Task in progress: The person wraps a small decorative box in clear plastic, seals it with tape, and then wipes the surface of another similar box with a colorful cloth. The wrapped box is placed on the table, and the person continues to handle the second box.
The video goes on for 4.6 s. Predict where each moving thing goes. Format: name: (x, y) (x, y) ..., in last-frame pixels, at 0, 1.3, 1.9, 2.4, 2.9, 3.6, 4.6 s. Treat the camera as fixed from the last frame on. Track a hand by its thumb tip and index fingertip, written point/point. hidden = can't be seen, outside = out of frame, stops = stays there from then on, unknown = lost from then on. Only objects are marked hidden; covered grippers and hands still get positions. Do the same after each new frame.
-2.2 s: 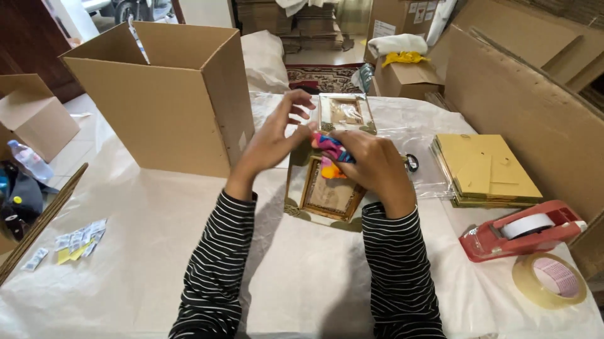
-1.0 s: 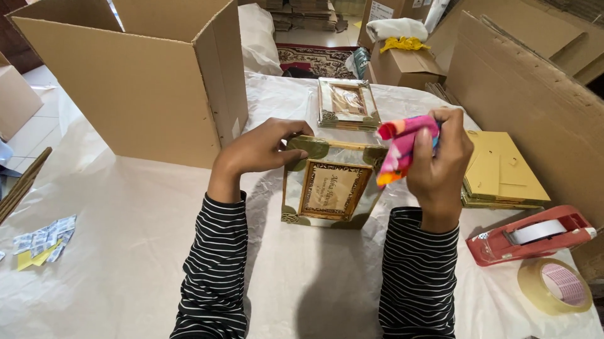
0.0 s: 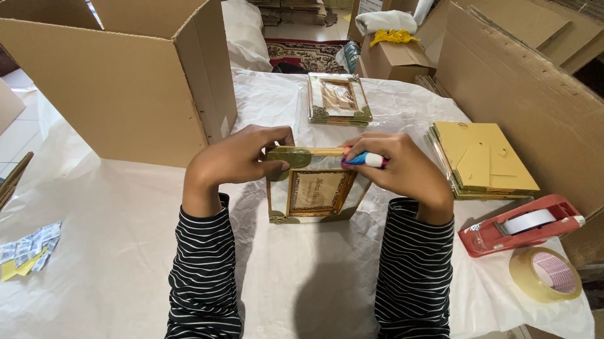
colorful cloth: (362, 158) (367, 140) (392, 139) (373, 143) (354, 152) (363, 151) (371, 156)
right hand: (350, 165)/(346, 159) (379, 152)/(355, 145) (400, 148)/(374, 144) (381, 148)/(360, 142) (363, 160)/(341, 155) (373, 159)/(350, 154) (383, 162)/(362, 159)

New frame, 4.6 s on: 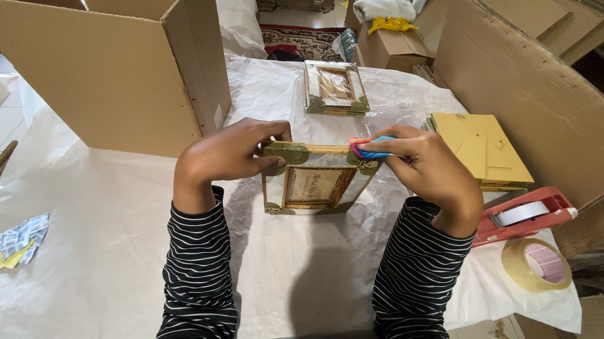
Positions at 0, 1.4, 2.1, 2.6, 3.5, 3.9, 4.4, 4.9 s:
colorful cloth: (371, 148) (343, 151) (306, 149) (345, 154) (325, 149) (367, 143) (334, 155) (331, 150)
right hand: (383, 154)/(361, 152) (362, 160)/(337, 157) (324, 160)/(299, 152) (364, 162)/(337, 158) (348, 157)/(316, 148) (382, 153)/(350, 143) (354, 161)/(327, 155) (346, 156)/(321, 147)

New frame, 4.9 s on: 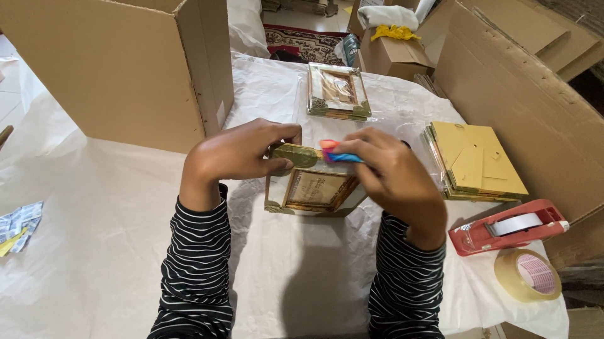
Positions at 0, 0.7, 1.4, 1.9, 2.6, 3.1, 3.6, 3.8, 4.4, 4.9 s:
colorful cloth: (340, 153) (397, 144) (389, 161) (339, 149) (306, 145) (308, 150) (354, 149) (346, 148) (306, 145) (339, 156)
left hand: (288, 165)/(290, 152) (287, 165)/(287, 151) (287, 164)/(288, 151) (284, 160)/(289, 146) (289, 167)/(293, 153) (287, 165)/(294, 151) (283, 164)/(293, 146) (283, 165)/(294, 145) (285, 157)/(298, 141) (285, 163)/(295, 146)
right hand: (354, 159)/(330, 149) (399, 153)/(381, 138) (397, 166)/(372, 150) (346, 157)/(330, 136) (315, 156)/(304, 144) (319, 162)/(302, 148) (356, 156)/(353, 142) (355, 159)/(354, 143) (327, 162)/(307, 152) (329, 159)/(338, 152)

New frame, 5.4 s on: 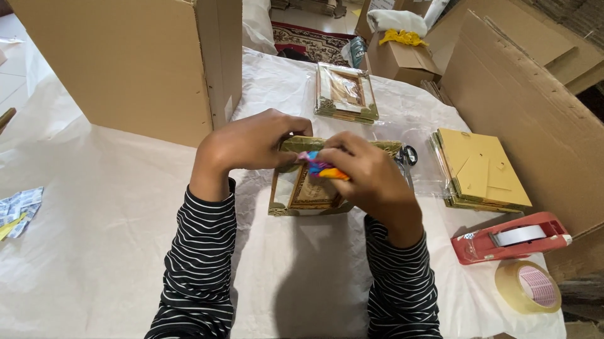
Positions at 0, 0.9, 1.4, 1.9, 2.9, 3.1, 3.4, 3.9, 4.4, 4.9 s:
colorful cloth: (322, 165) (353, 154) (342, 161) (311, 167) (309, 166) (311, 168) (313, 161) (302, 165) (299, 167) (307, 177)
left hand: (295, 163)/(307, 147) (292, 156)/(305, 138) (296, 162)/(310, 143) (289, 173)/(315, 151) (283, 172)/(313, 144) (284, 170)/(317, 137) (292, 170)/(326, 135) (290, 174)/(325, 144) (290, 171)/(324, 145) (289, 169)/(324, 142)
right hand: (325, 173)/(321, 160) (356, 165)/(354, 150) (344, 172)/(341, 155) (308, 174)/(312, 160) (305, 171)/(309, 158) (310, 173)/(311, 160) (309, 167)/(313, 154) (301, 168)/(305, 158) (297, 169)/(301, 159) (309, 184)/(312, 169)

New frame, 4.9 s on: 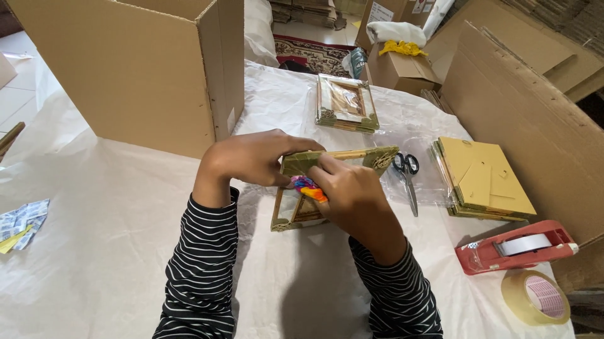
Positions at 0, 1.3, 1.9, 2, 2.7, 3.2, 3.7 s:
colorful cloth: (308, 187) (333, 172) (308, 189) (303, 187) (294, 186) (376, 155) (380, 154)
left hand: (289, 179)/(323, 152) (297, 186)/(325, 158) (294, 180)/(324, 158) (290, 181)/(321, 159) (313, 158)/(314, 159) (306, 163)/(315, 145) (309, 162)/(304, 150)
right hand: (309, 194)/(312, 179) (324, 173)/(328, 163) (303, 194)/(305, 180) (297, 194)/(300, 181) (288, 183)/(295, 176) (373, 163)/(374, 150) (383, 163)/(378, 151)

